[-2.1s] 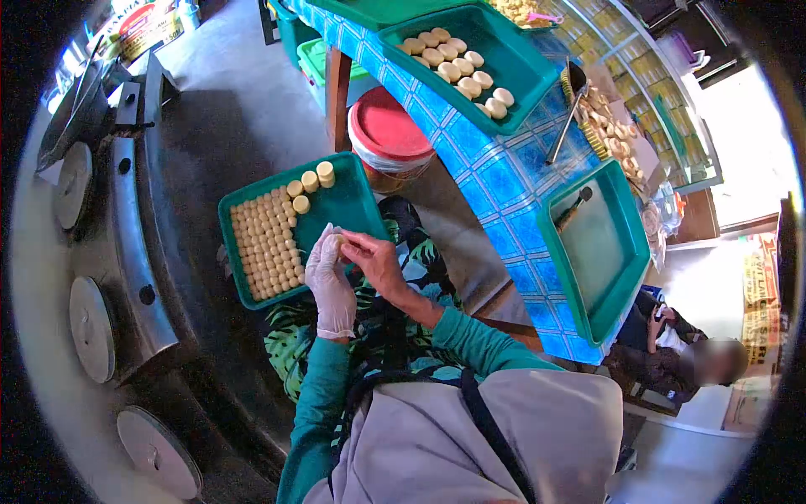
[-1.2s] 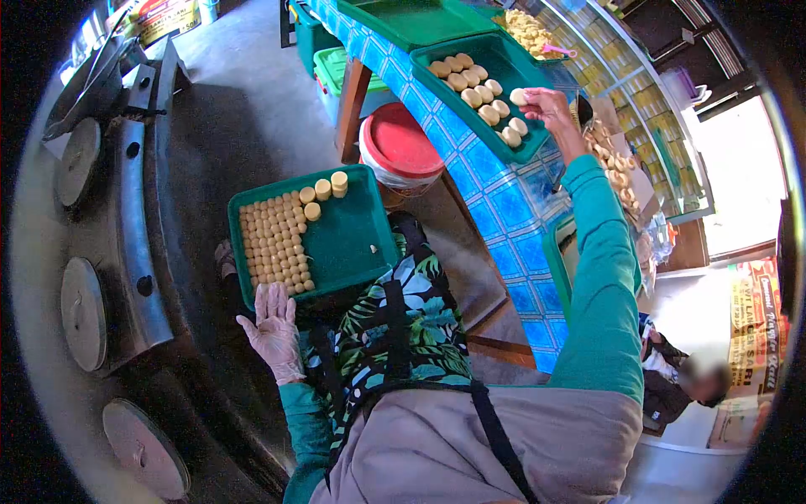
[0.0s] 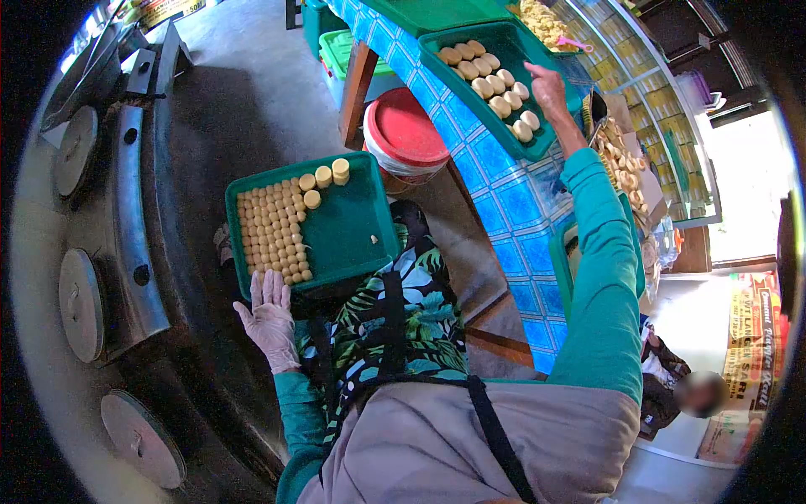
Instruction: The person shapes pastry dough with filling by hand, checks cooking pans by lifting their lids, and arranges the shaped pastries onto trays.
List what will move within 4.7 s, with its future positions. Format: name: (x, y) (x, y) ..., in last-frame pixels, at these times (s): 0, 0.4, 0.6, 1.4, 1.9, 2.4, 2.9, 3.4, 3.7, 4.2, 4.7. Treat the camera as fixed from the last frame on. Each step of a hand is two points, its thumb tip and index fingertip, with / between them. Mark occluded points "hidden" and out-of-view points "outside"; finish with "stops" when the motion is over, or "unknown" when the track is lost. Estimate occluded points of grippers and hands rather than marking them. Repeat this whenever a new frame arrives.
left hand: (234, 303)/(257, 273) (233, 304)/(256, 274) (233, 304)/(257, 274) (230, 310)/(251, 279) (233, 307)/(255, 276) (235, 302)/(259, 274) (239, 312)/(255, 304) (223, 314)/(236, 280) (223, 313)/(240, 279) (227, 309)/(245, 276) (229, 307)/(247, 276)
right hand: (525, 78)/(517, 69) (528, 67)/(523, 59) (535, 71)/(527, 62) (361, 71)/(346, 85) (392, 122)/(382, 127) (435, 156)/(425, 164) (421, 182)/(419, 179) (314, 227)/(307, 221) (301, 222)/(295, 216) (315, 260)/(313, 258) (343, 229)/(340, 227)

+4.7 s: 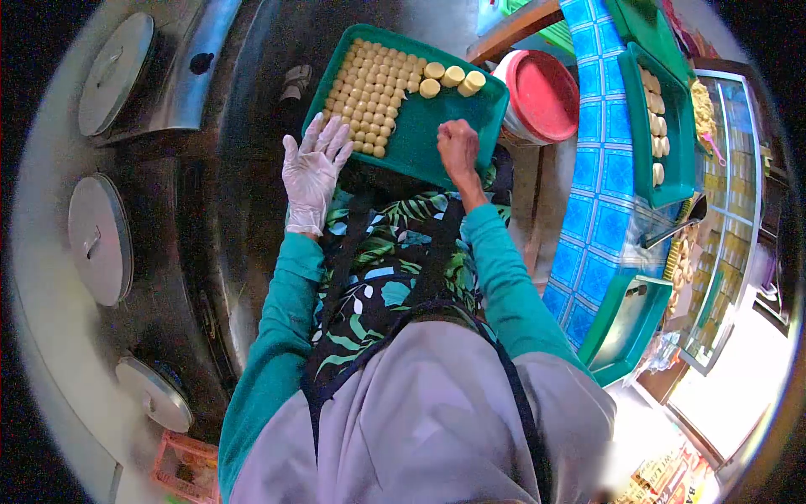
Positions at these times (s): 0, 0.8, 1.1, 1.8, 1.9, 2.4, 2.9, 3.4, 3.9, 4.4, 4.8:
left hand: (285, 136)/(323, 116) (438, 161)/(439, 128) (441, 160)/(441, 128) (422, 163)/(426, 155) (422, 163)/(427, 155) (406, 157)/(415, 154) (441, 155)/(435, 122) (441, 164)/(436, 130) (441, 166)/(437, 132) (437, 162)/(433, 132) (440, 154)/(437, 123)
right hand: (443, 134)/(441, 130) (453, 152)/(445, 143) (462, 97)/(461, 74) (435, 91)/(426, 67) (437, 92)/(429, 68) (427, 96)/(421, 71) (452, 139)/(441, 124) (452, 152)/(443, 136) (454, 141)/(441, 130) (459, 146)/(446, 135) (454, 139)/(442, 130)

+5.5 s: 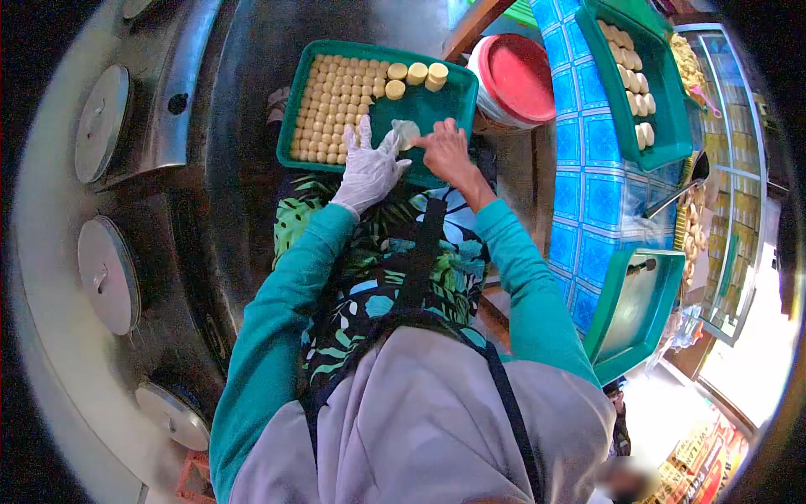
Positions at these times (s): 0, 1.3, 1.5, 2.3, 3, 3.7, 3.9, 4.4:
pale pastry dough piece: (405, 134) (403, 133) (400, 134) (404, 132) (407, 133) (396, 135) (407, 142) (410, 157)
yellow filling disc: (395, 88) (416, 117) (406, 132) (404, 133) (407, 134) (396, 135) (407, 143) hidden
left hand: (407, 162)/(401, 133) (399, 134)/(391, 136) (390, 134)/(384, 135) (390, 137)/(391, 136) (402, 122)/(404, 117) (398, 130)/(399, 129) (402, 135)/(407, 131) (407, 146)/(404, 136)
right hand: (426, 145)/(418, 136) (415, 119)/(419, 95) (413, 136)/(405, 113) (407, 130)/(406, 125) (417, 121)/(414, 122) (410, 150)/(405, 136) (423, 143)/(420, 133) (418, 164)/(418, 148)

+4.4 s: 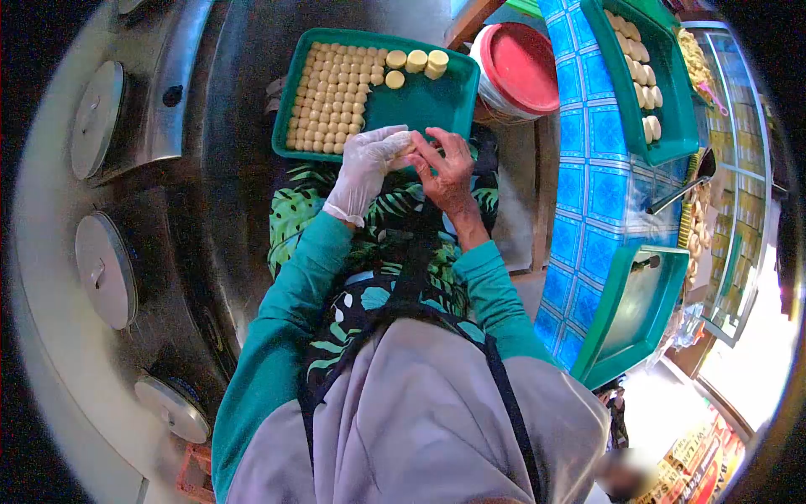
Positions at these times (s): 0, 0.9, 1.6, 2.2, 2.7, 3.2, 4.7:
pale pastry dough piece: (408, 146) (409, 143) (406, 152) (412, 146) (418, 154) (419, 160) (427, 157)
left hand: (404, 135)/(402, 124) (412, 138)/(414, 129) (405, 139)/(411, 134) (392, 130)/(407, 130) (408, 138)/(422, 139) (409, 146)/(421, 144) (425, 148)/(432, 145)
right hand: (415, 153)/(415, 137) (422, 145)/(417, 130) (445, 138)/(413, 136) (454, 124)/(404, 122) (450, 118)/(398, 123) (449, 120)/(415, 127) (438, 154)/(436, 146)

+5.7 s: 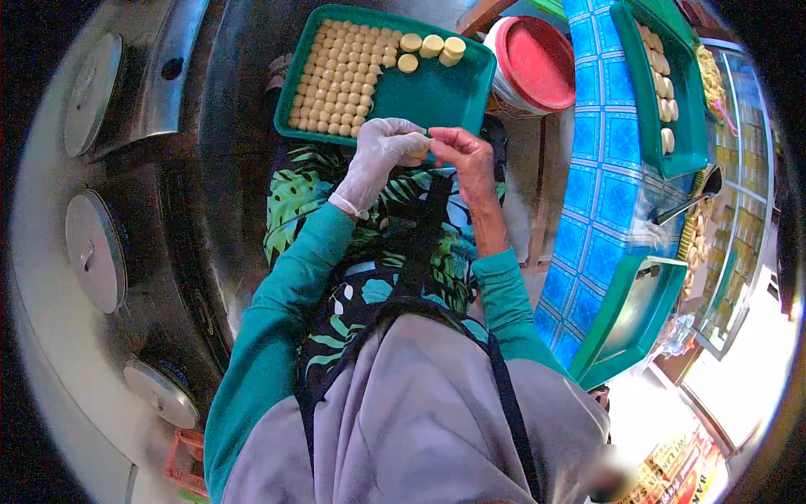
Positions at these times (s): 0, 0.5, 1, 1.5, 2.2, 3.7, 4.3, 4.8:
pale pastry dough piece: (417, 145) (415, 141) (400, 134) (410, 139) (412, 137) (426, 133) (419, 130) (427, 127)
left hand: (423, 138)/(422, 138) (428, 141)/(421, 136) (399, 125)/(407, 121) (411, 131)/(418, 124) (417, 129)/(423, 124) (429, 124)/(442, 116) (409, 106)/(423, 95) (421, 119)/(421, 108)
right hand: (431, 146)/(431, 136) (434, 143)/(434, 141) (452, 129)/(447, 125) (424, 137)/(421, 125) (436, 140)/(423, 122) (414, 147)/(447, 95) (419, 137)/(446, 107) (429, 128)/(443, 100)

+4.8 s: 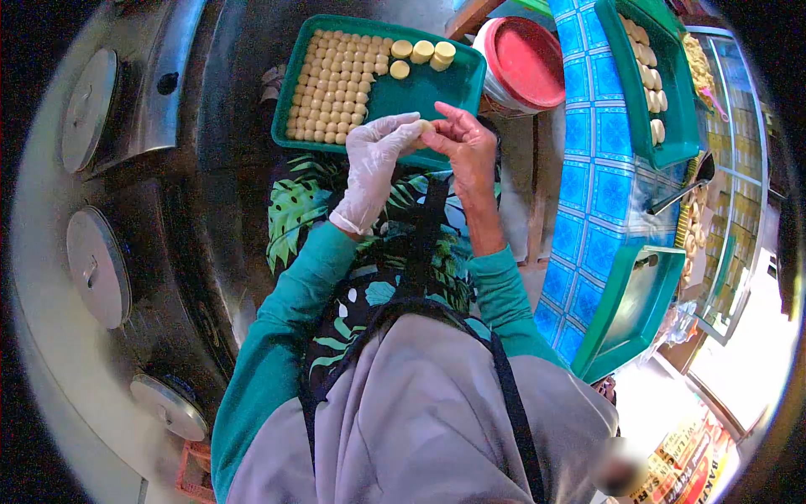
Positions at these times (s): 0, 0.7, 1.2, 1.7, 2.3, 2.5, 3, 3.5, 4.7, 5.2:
pale pastry dough piece: (422, 132) (421, 122) (433, 135) (652, 186) (664, 126) stops
left hand: (416, 124)/(415, 113) (417, 117)/(414, 107) (433, 122)/(427, 104) (384, 121)/(420, 104) (256, 142)/(297, 113) stops
right hand: (424, 133)/(436, 105) (429, 135)/(447, 110) (444, 135)/(444, 123) (668, 194)/(668, 176) (671, 126)/(666, 117) (674, 116)/(669, 100) (674, 100)/(674, 82) (671, 86)/(670, 64) (666, 66)/(666, 45) (683, 115)/(683, 98)

